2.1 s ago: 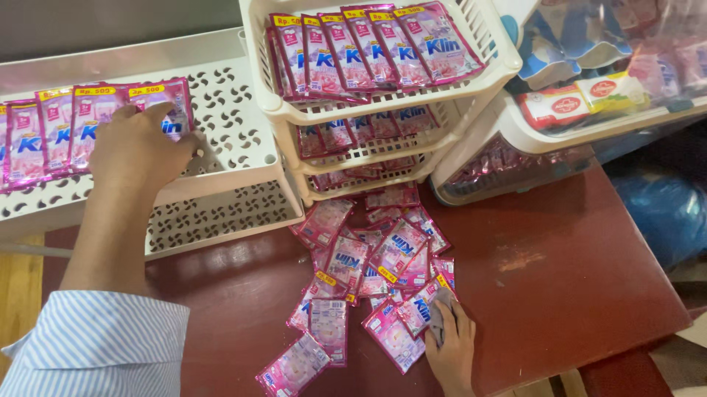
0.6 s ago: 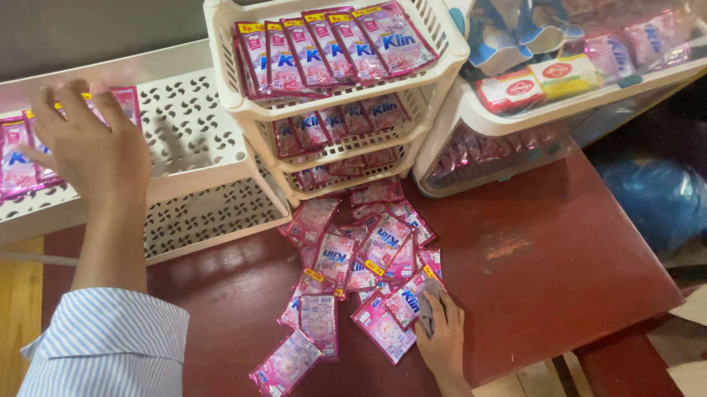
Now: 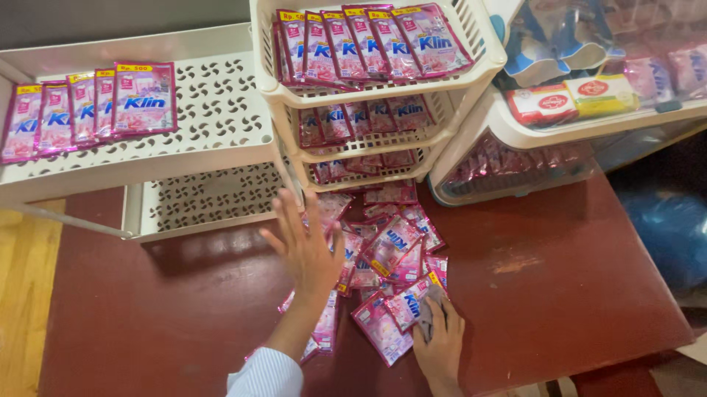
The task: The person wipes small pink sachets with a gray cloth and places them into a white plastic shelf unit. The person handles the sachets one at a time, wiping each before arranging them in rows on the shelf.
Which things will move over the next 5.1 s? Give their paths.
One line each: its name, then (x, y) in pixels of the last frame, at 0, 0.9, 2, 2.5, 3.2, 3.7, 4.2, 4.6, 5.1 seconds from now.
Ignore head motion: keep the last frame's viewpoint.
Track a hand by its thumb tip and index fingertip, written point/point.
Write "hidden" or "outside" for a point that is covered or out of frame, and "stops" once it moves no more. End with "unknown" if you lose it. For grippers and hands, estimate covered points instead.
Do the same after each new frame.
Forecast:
gray cloth: (429, 312) (486, 296) (547, 262) (550, 260) (528, 280) (531, 278) (517, 297) (516, 284) (534, 277)
pink Klin sachet: (349, 257) (361, 224) (537, 300) (576, 300) (517, 291) (520, 294) (515, 279) (519, 275) (512, 267)
left hand: (336, 224)/(307, 191) (378, 235)/(352, 211) (523, 294)/(523, 271) (559, 314)/(534, 278) (476, 260)/(521, 257) (496, 266)/(520, 260) (486, 263)/(525, 259) (490, 264)/(526, 263) (484, 252)/(515, 245)
right hand: (418, 325)/(430, 300) (482, 313)/(484, 287) (533, 272)/(540, 258) (569, 254)/(560, 244) (528, 301)/(529, 270) (532, 299)/(534, 266) (526, 321)/(513, 291) (510, 311)/(510, 291) (531, 297)/(530, 268)

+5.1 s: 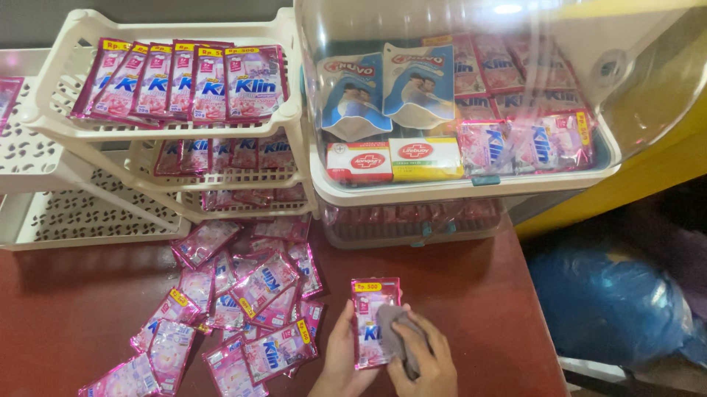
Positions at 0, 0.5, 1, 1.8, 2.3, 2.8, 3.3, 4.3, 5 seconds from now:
gray cloth: (401, 335) (393, 313) (370, 319) (383, 317) (375, 337) (393, 334) (397, 333) (381, 350) (407, 340)
pink Klin sachet: (376, 322) (375, 319) (382, 303) (396, 306) (378, 305) (372, 305) (385, 302) (376, 322) (386, 364)
left hand: (352, 302)/(389, 297) (353, 297)/(383, 292) (350, 296)/(389, 292) (358, 302)/(394, 299) (348, 305)/(391, 299) (347, 308)/(387, 301) (332, 311)/(392, 300) (348, 313)/(373, 288) (372, 334)/(399, 319)
right hand: (395, 357)/(397, 325) (389, 337)/(394, 306) (364, 348)/(370, 313) (378, 345)/(382, 314) (375, 362)/(374, 330) (390, 354)/(387, 323) (386, 355)/(399, 323) (382, 376)/(372, 348) (398, 361)/(416, 336)

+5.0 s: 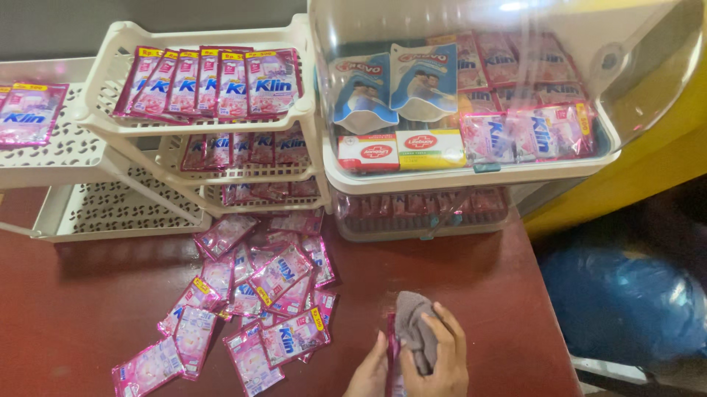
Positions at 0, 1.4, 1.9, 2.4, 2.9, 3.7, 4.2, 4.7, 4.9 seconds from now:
gray cloth: (415, 325) (313, 357) (306, 367) (326, 362) (349, 359) (340, 354) (363, 339) (365, 330) (338, 349)
pink Klin sachet: (395, 351) (334, 346) (317, 345) (338, 341) (347, 338) (342, 333) (342, 337) (348, 332) (334, 329)
left hand: (381, 321)/(408, 308) (302, 347)/(332, 338) (288, 344)/(328, 342) (308, 340)/(346, 337) (318, 334)/(353, 327) (316, 331)/(354, 325) (315, 334)/(349, 326) (320, 323)/(353, 314) (307, 326)/(353, 320)
right hand: (407, 345)/(423, 322) (304, 381)/(312, 353) (298, 396)/(299, 364) (319, 392)/(320, 359) (347, 382)/(342, 349) (345, 379)/(337, 343) (361, 367)/(355, 332) (360, 358)/(358, 325) (340, 383)/(328, 350)

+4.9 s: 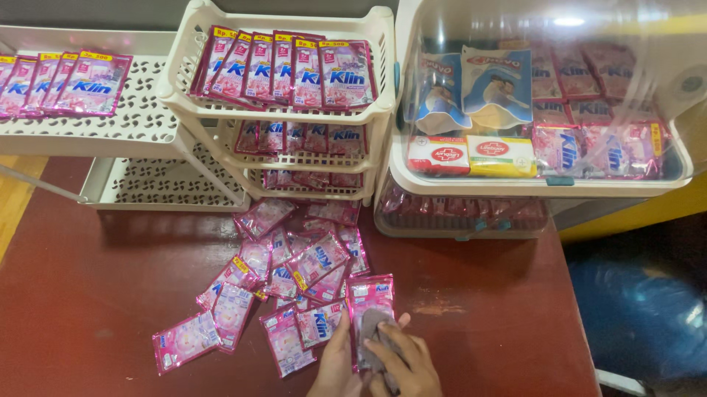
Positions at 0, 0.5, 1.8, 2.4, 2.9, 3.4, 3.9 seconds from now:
gray cloth: (377, 340) (377, 336) (367, 326) (369, 330) (371, 332) (388, 327) (433, 322)
pink Klin sachet: (371, 320) (359, 335) (109, 79) (120, 76) stops
pink Klin sachet: (226, 282) (226, 282) (226, 282) (226, 282) (241, 277) (273, 266) (375, 325)
left hand: (346, 315)/(391, 314) (334, 327)/(364, 319) (139, 110)/(118, 88) (79, 67)/(56, 33) (253, 276)/(237, 256) (251, 253)/(253, 252) (348, 288)/(368, 273)
right hand: (376, 373)/(368, 341) (375, 367)/(371, 329) (359, 343)/(365, 319) (360, 345)/(366, 320) (364, 350)/(368, 324) (379, 347)/(386, 322) (418, 344)/(430, 318)

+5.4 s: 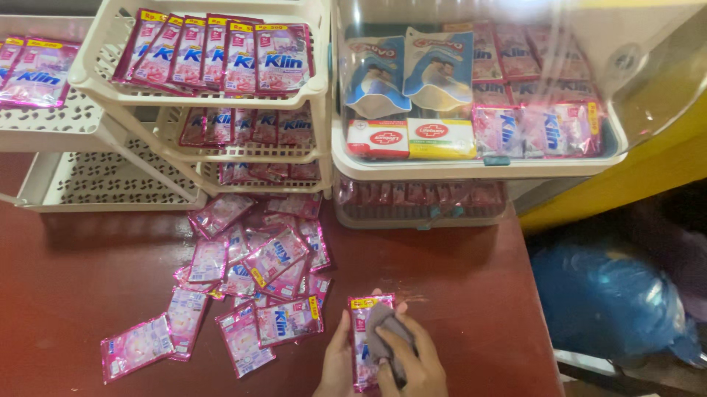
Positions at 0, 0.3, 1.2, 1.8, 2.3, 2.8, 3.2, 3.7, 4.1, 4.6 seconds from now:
gray cloth: (387, 335) (413, 332) (411, 325) (393, 343) (418, 325) (413, 324) (404, 332) (393, 335) (381, 340) (364, 341)
pink Klin sachet: (371, 341) (387, 334) (387, 333) (389, 317) (392, 327) (403, 334) (393, 319) (390, 320) (383, 324) (350, 312)
left hand: (342, 309)/(376, 292) (359, 303)/(394, 287) (363, 301)/(400, 289) (370, 297)/(408, 288) (374, 305)/(412, 302) (379, 310)/(415, 302) (370, 309)/(404, 301) (368, 324)/(400, 320) (359, 327)/(385, 323) (326, 312)/(361, 313)
right hand: (389, 366)/(387, 339) (413, 361)/(409, 336) (400, 355)/(411, 325) (392, 367)/(386, 342) (402, 349)/(413, 325) (402, 354)/(410, 321) (395, 354)/(412, 321) (388, 362)/(390, 329) (376, 364)/(377, 331) (360, 367)/(361, 334)

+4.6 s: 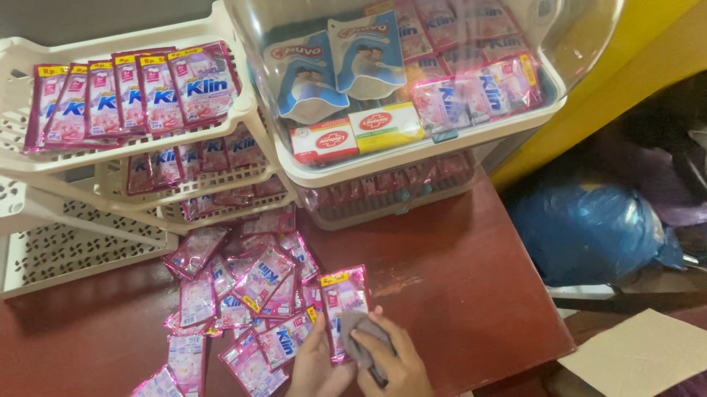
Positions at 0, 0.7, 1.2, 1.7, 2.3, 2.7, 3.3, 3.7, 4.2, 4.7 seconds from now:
gray cloth: (363, 340) (326, 323) (342, 321) (363, 323) (432, 317) (444, 300) (415, 306) (401, 317) (382, 337) (387, 339)
pink Klin sachet: (347, 312) (331, 318) (358, 305) (366, 296) (408, 317) (388, 309) (395, 320) (376, 329) (392, 319) (382, 327)
left hand: (322, 318)/(356, 312) (306, 321)/(335, 312) (329, 315)/(357, 310) (339, 315)/(375, 305) (367, 313)/(381, 287) (323, 313)/(369, 285) (344, 316)/(387, 296) (337, 312)/(386, 293) (358, 313)/(406, 303) (356, 318)/(401, 314)
right hand: (365, 365)/(359, 334) (323, 350)/(323, 315) (335, 344)/(335, 316) (363, 350)/(356, 319) (419, 333)/(421, 306) (426, 318)/(446, 291) (405, 329)/(407, 301) (396, 341)/(396, 314) (384, 360)/(374, 334) (393, 369)/(381, 339)

